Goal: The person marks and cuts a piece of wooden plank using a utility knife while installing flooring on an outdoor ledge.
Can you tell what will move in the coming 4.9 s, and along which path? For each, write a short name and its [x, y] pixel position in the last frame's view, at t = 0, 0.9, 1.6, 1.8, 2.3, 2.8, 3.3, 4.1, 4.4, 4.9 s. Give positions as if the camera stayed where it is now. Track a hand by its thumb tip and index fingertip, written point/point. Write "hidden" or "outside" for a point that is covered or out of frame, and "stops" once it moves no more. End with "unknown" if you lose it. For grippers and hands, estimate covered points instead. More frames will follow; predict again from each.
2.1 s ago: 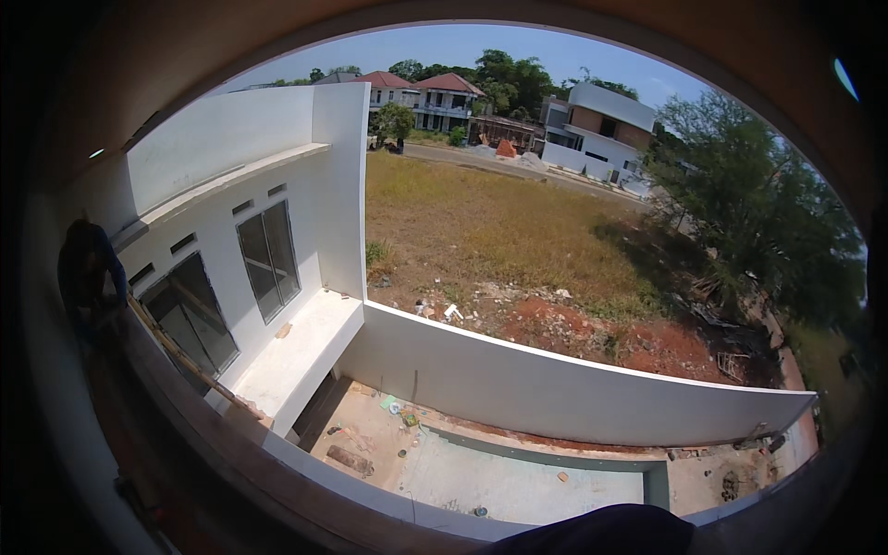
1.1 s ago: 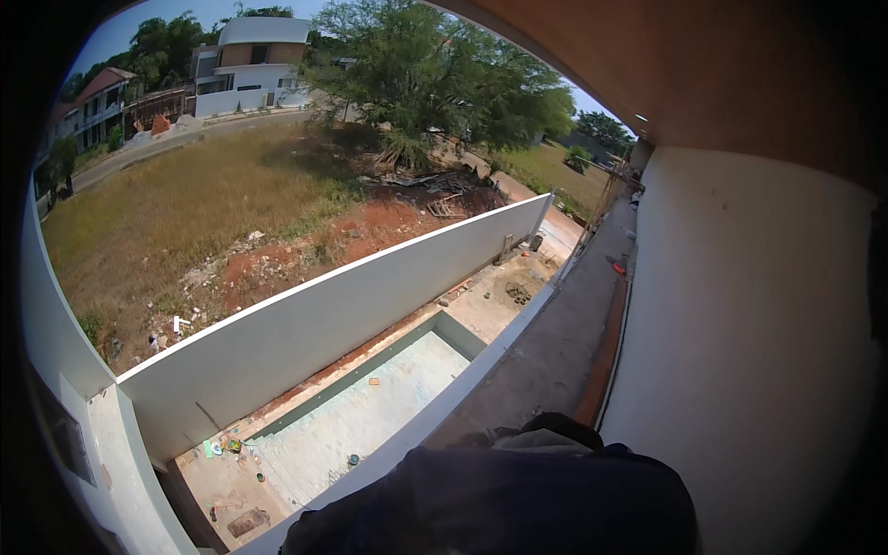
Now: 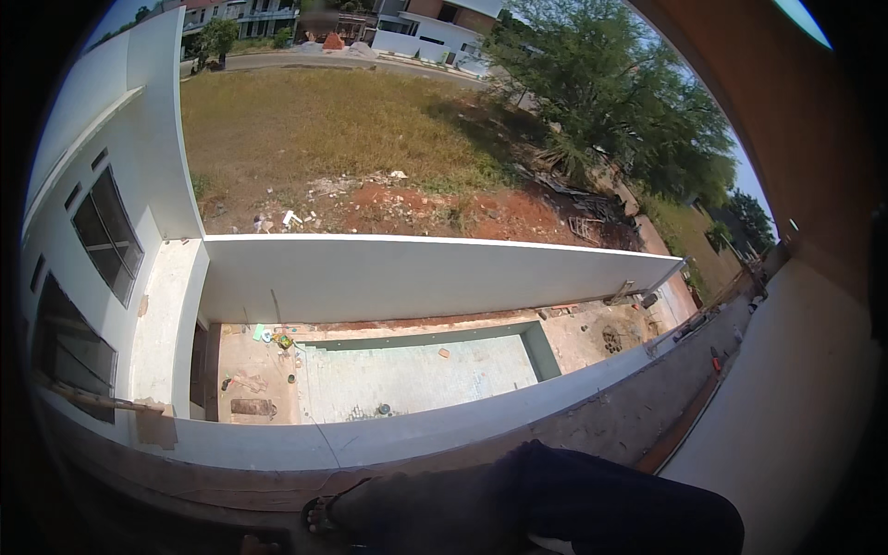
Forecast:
left hand: [276, 535]/[250, 525] [299, 531]/[256, 522] stops
right hand: [291, 527]/[267, 512] [346, 522]/[325, 518] outside outside outside outside outside [213, 531]/[196, 522] [189, 533]/[166, 519] [191, 537]/[166, 518]

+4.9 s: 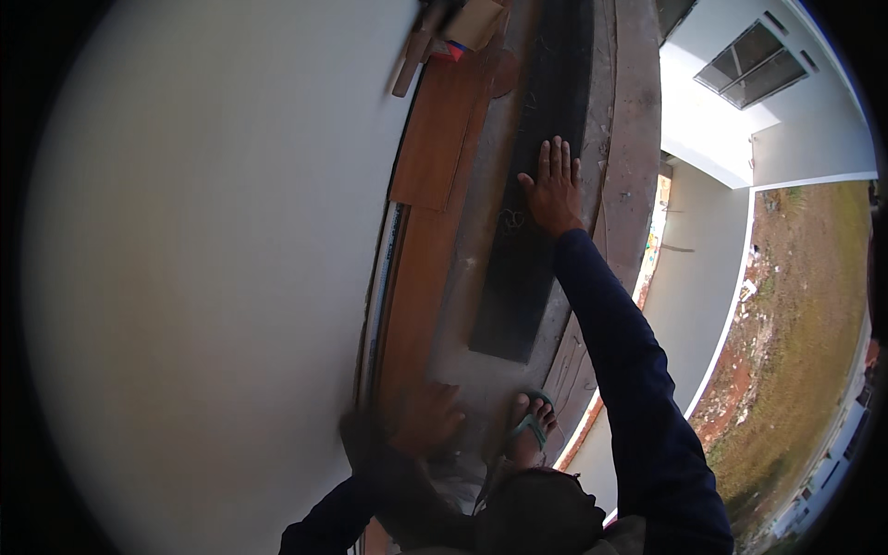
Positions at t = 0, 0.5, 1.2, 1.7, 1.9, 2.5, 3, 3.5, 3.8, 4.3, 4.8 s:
teal cordless drill: [447, 451] [432, 417] [391, 378] [457, 177] [409, 155] [415, 141] [392, 144] [414, 133] stops
left hand: [461, 418]/[458, 389] [441, 413]/[447, 404] [410, 380]/[397, 367] [488, 191]/[483, 198] [439, 184]/[442, 169] [447, 145]/[450, 153] [421, 161]/[420, 169] [403, 322]/[399, 275] [410, 316]/[412, 281] [410, 318]/[419, 278] [415, 269]/[428, 234]
right hand: [523, 173]/[549, 142] [511, 281]/[531, 243] [553, 278]/[530, 246] [555, 288]/[538, 254] [525, 293]/[514, 256] [518, 295]/[519, 262] [505, 300]/[505, 267] [509, 299]/[514, 268] [526, 305]/[525, 272] [522, 307]/[527, 271] [491, 298]/[508, 260]

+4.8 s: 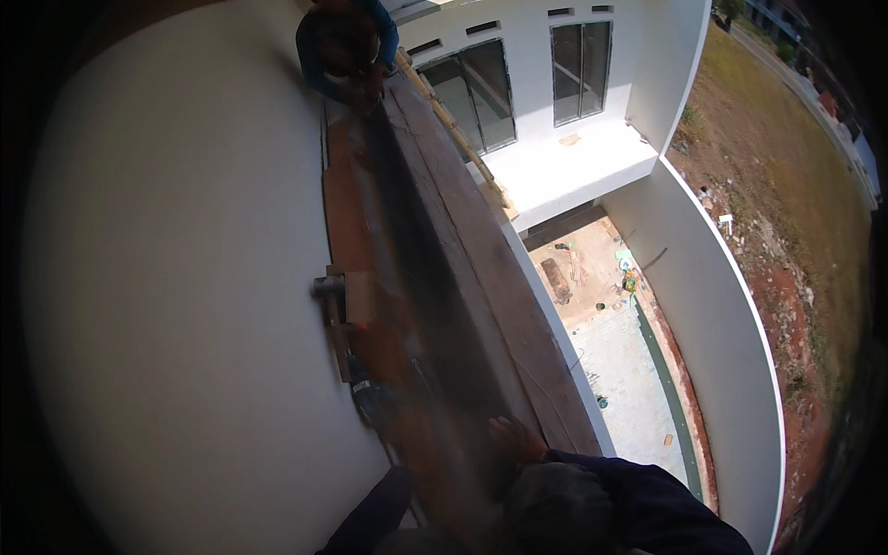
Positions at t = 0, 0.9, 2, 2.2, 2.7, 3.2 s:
left hand: [435, 469]/[430, 442] [450, 318]/[433, 257] [456, 310]/[443, 270] [455, 298]/[446, 271] [451, 296]/[442, 268] [446, 293]/[437, 268]
right hand: [501, 457]/[491, 428] [514, 456]/[497, 436] [454, 295]/[451, 279] [451, 308]/[447, 282] stops

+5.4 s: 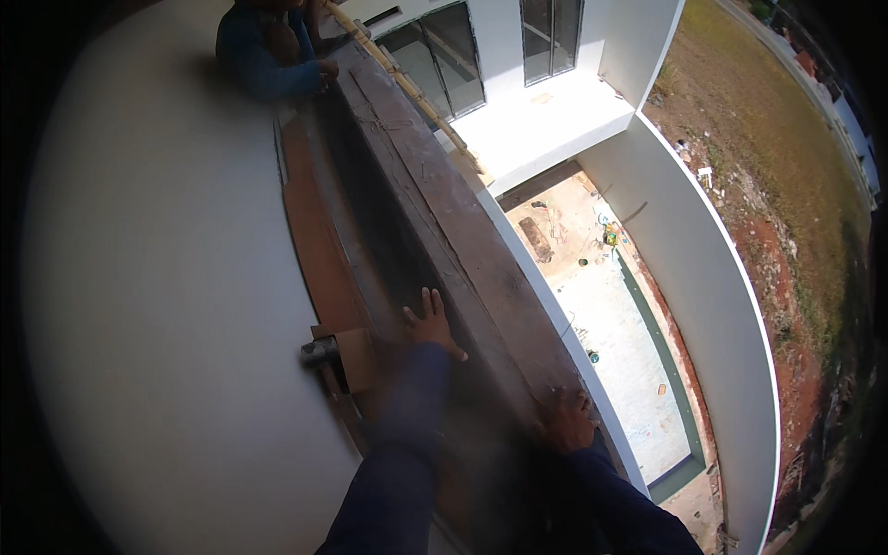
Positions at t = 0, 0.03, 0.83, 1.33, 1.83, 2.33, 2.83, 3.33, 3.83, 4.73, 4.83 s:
right hand: [531, 427]/[563, 390] [532, 429]/[563, 391] [537, 427]/[571, 387] [538, 427]/[572, 386] [539, 429]/[572, 386] [538, 428]/[570, 388] [533, 422]/[564, 388] [535, 426]/[570, 389] [534, 418]/[560, 388] [503, 415]/[544, 382] [503, 415]/[541, 387]

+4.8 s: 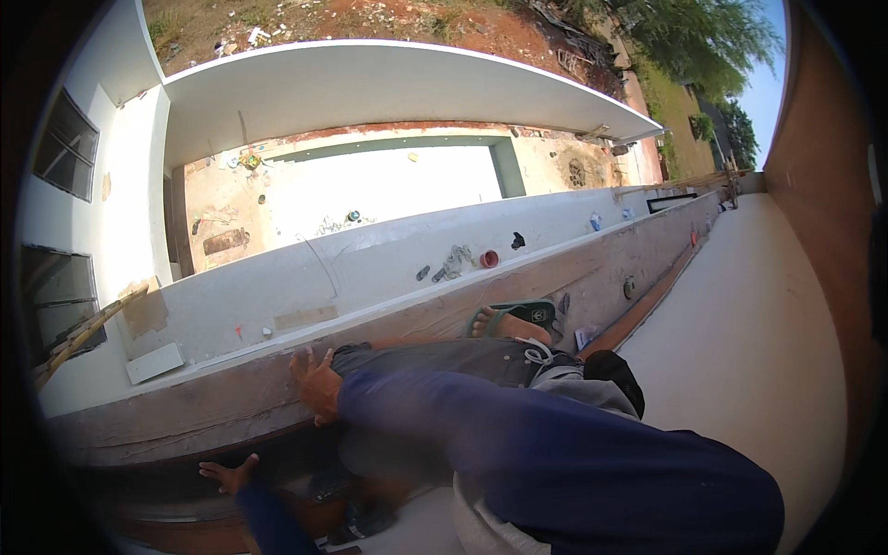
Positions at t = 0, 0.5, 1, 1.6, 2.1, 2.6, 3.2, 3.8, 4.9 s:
left hand: [251, 458]/[198, 465] [255, 458]/[200, 462] [262, 449]/[203, 458] [268, 449]/[206, 460] [269, 447]/[208, 463] stops
right hand: [323, 423]/[301, 375] [315, 414]/[311, 391] [322, 409]/[324, 388] [324, 414]/[327, 384] [329, 411]/[332, 382] [328, 409]/[326, 380] [329, 402]/[335, 367] stops

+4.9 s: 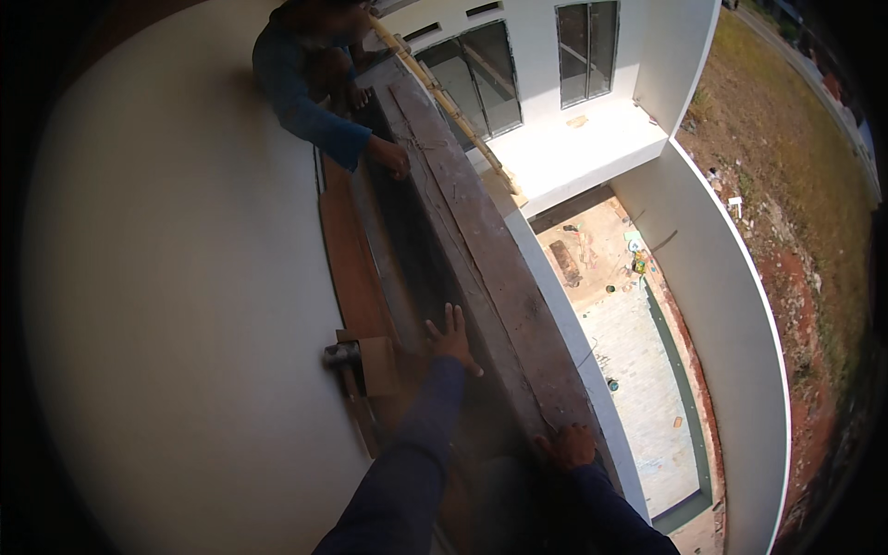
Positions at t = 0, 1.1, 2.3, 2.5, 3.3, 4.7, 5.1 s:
red utility knife: hidden hidden [410, 209] [430, 190] [422, 194] [425, 213] [429, 220]
right hand: [537, 438]/[562, 441] [538, 441]/[561, 443] [415, 221]/[419, 221] [430, 198]/[436, 198] [418, 202]/[425, 203] [422, 221]/[431, 218] [425, 229]/[436, 224]

